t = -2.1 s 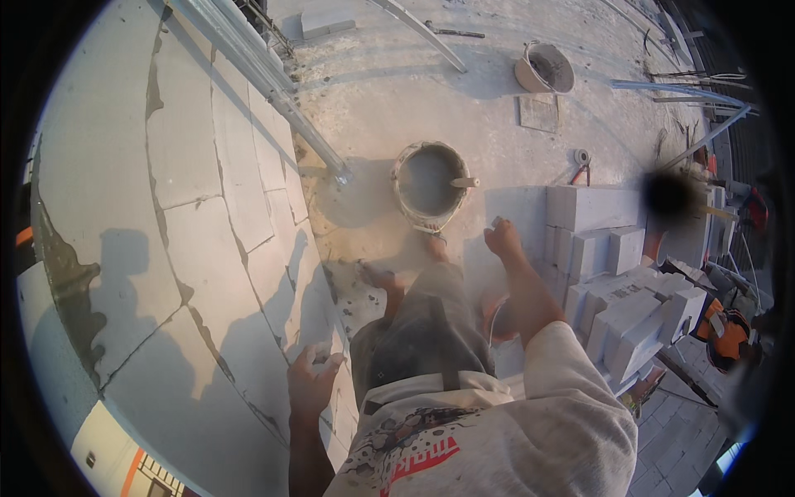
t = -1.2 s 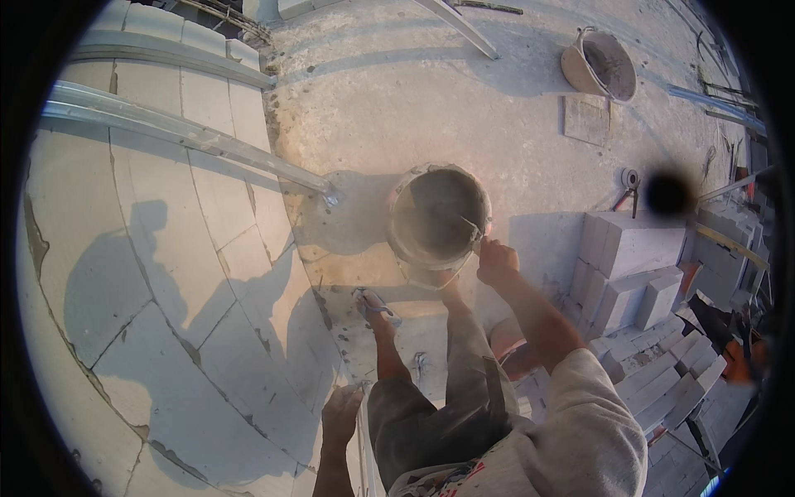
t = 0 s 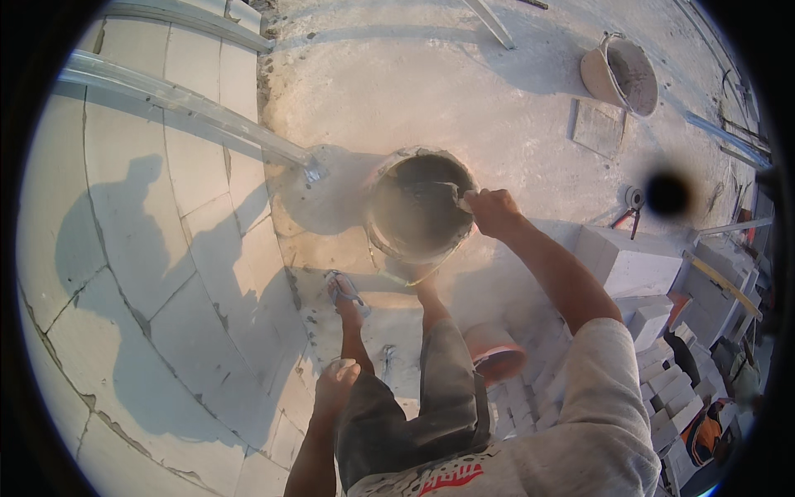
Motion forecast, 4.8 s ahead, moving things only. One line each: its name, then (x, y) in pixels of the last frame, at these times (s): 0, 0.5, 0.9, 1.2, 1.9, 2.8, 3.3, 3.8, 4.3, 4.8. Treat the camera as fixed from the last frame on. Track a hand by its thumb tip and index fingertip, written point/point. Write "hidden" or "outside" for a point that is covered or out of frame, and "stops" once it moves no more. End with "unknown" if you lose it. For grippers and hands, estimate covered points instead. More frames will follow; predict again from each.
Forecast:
metal trowel with wooden handle: (442, 193) (424, 210) (441, 237) (429, 228) hidden hidden hidden hidden hidden (432, 268)
left hand: (353, 369)/(349, 365) (357, 344)/(355, 340) (329, 360)/(329, 356) (340, 371)/(339, 369) (253, 416)/(251, 398) (207, 381)/(216, 373) (227, 387)/(232, 377) (247, 395)/(251, 387) (286, 403)/(288, 396) (293, 439)/(297, 439)
right hand: (476, 213)/(474, 200) (451, 221)/(451, 213) (488, 252)/(491, 243) (475, 260)/(478, 251) unknown

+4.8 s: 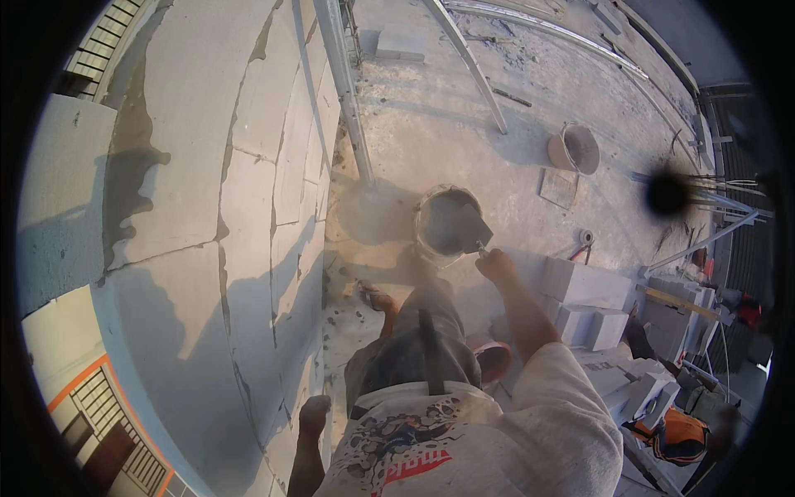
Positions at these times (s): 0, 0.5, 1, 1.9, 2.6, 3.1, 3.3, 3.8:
metal trowel with wooden handle: (472, 232) (444, 235) (462, 220) hidden outside outside outside hidden
left hand: (325, 402)/(329, 403) (370, 370)/(367, 373) (334, 346)/(329, 344) (324, 316)/(326, 318) (318, 307)/(319, 309) (314, 299)/(314, 301) (317, 298)/(316, 301) (318, 305)/(317, 308)
right hand: (483, 261)/(489, 256) (450, 251)/(455, 251) (477, 266)/(488, 261) unknown

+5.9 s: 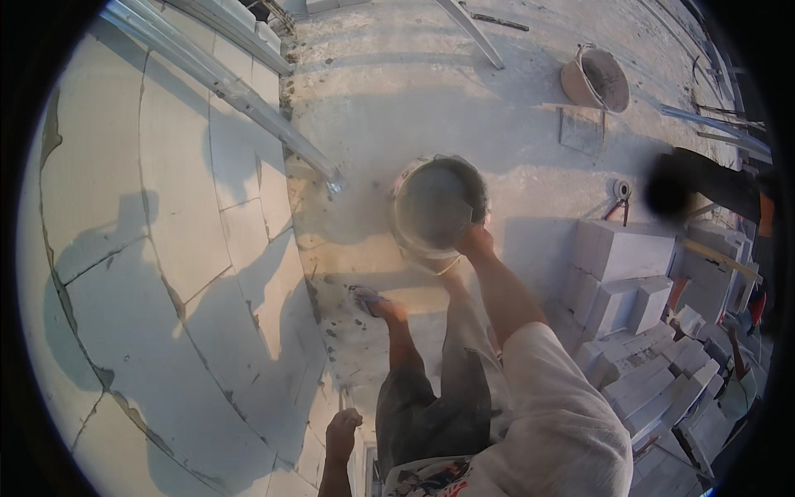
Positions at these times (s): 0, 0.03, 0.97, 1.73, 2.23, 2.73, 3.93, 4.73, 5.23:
metal trowel with wooden handle: (460, 219) (455, 212) (61, 148) hidden hidden (463, 215) (503, 213) hidden (460, 240)
left hand: (353, 422)/(355, 420) (361, 417)/(362, 414) (350, 426)/(343, 413) (354, 439)/(353, 430) (365, 440)/(365, 432) (375, 444)/(366, 435) (360, 398)/(349, 389) (344, 412)/(342, 409) (361, 440)/(350, 428)
right hand: (460, 242)/(466, 238) (453, 237)/(459, 233) (203, 364)/(164, 268) unknown

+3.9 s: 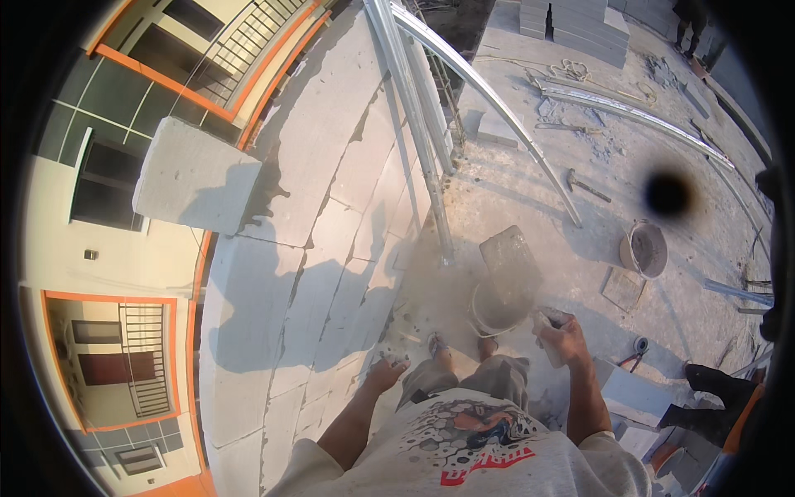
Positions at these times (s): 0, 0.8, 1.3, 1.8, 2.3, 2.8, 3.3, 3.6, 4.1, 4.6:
metal trowel with wooden handle: (513, 267) (298, 187) (504, 322) (486, 314) (486, 314) (486, 314) hidden hidden hidden hidden
long white aerated concrete block: (634, 393) (634, 393) (634, 393) (634, 393) (634, 393) (634, 393) (634, 393) (629, 392) (630, 364) (648, 340)
left hand: (406, 363)/(398, 361) (378, 381)/(376, 381) (390, 386)/(383, 382) (393, 338)/(387, 339) (467, 307)/(462, 305) (553, 323)/(541, 321) (599, 356)/(586, 360) (600, 361)/(596, 366) (636, 330)/(622, 322) (698, 346)/(706, 303)
right hand: (537, 330)/(532, 316) (355, 276)/(346, 240) (500, 336)/(505, 336) (467, 346)/(469, 344) (491, 465)/(490, 464) (521, 438)/(513, 439) (656, 403)/(657, 415) (661, 408)/(658, 422) (660, 398)/(649, 409) (653, 359)/(639, 355)

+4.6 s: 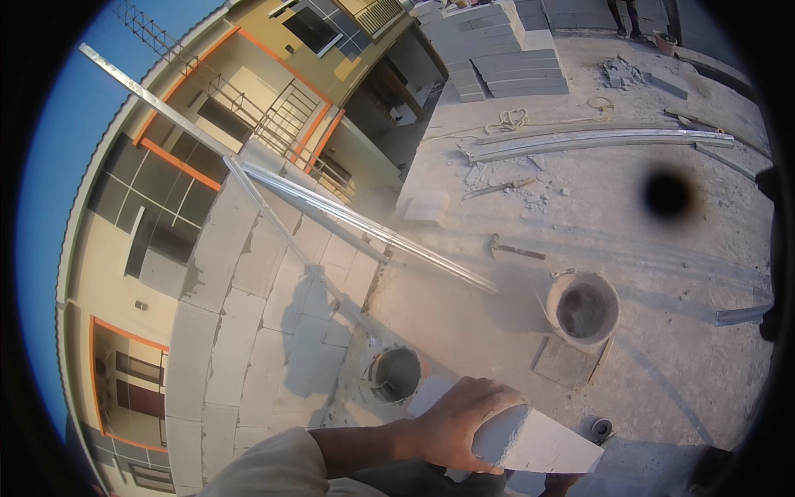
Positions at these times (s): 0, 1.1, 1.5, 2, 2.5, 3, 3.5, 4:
long white aerated concrete block: (519, 435) (308, 246) (265, 133) (249, 82) (215, 110) (200, 131) (182, 173) (178, 202)
left hand: (494, 469)/(519, 397) (275, 241)/(293, 189) (237, 132)/(251, 103) (137, 200)/(138, 208) (133, 209)/(129, 219) (133, 224)/(129, 234) (134, 221)/(129, 228) (156, 217)/(156, 238)
right hand: (597, 452)/(588, 445) (379, 312)/(389, 275) (329, 168)/(338, 128) (251, 70)/(258, 43) (211, 96)/(215, 81) (195, 120)/(196, 115) (183, 156)/(180, 152) (194, 171)/(185, 175)

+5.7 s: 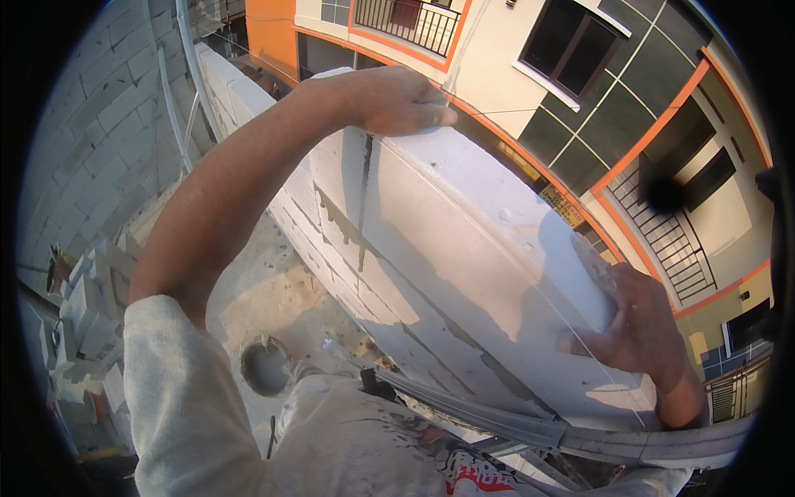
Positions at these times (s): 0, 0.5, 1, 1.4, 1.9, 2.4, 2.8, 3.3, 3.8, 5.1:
long white aerated concrete block: (492, 258) (505, 282) (553, 323) (538, 311) (544, 320) (543, 326) (546, 331) (551, 327) (497, 288) (555, 335)
left hand: (455, 119)/(425, 112) (445, 114)/(408, 116) (418, 103)/(404, 108) (425, 102)/(404, 100) (420, 97)/(407, 89) (417, 98)/(401, 92) (422, 101)/(396, 104) (418, 100)/(390, 104) (453, 121)/(425, 124) (353, 164)/(410, 105)
right hand: (556, 360)/(600, 283) (680, 313)/(683, 273) (665, 438)/(667, 420) (655, 432)/(660, 418) (657, 455)/(658, 435) (652, 460)/(652, 437) (652, 461)/(652, 439) (651, 464)/(654, 437) (640, 446)/(649, 440) (645, 462)/(650, 434)

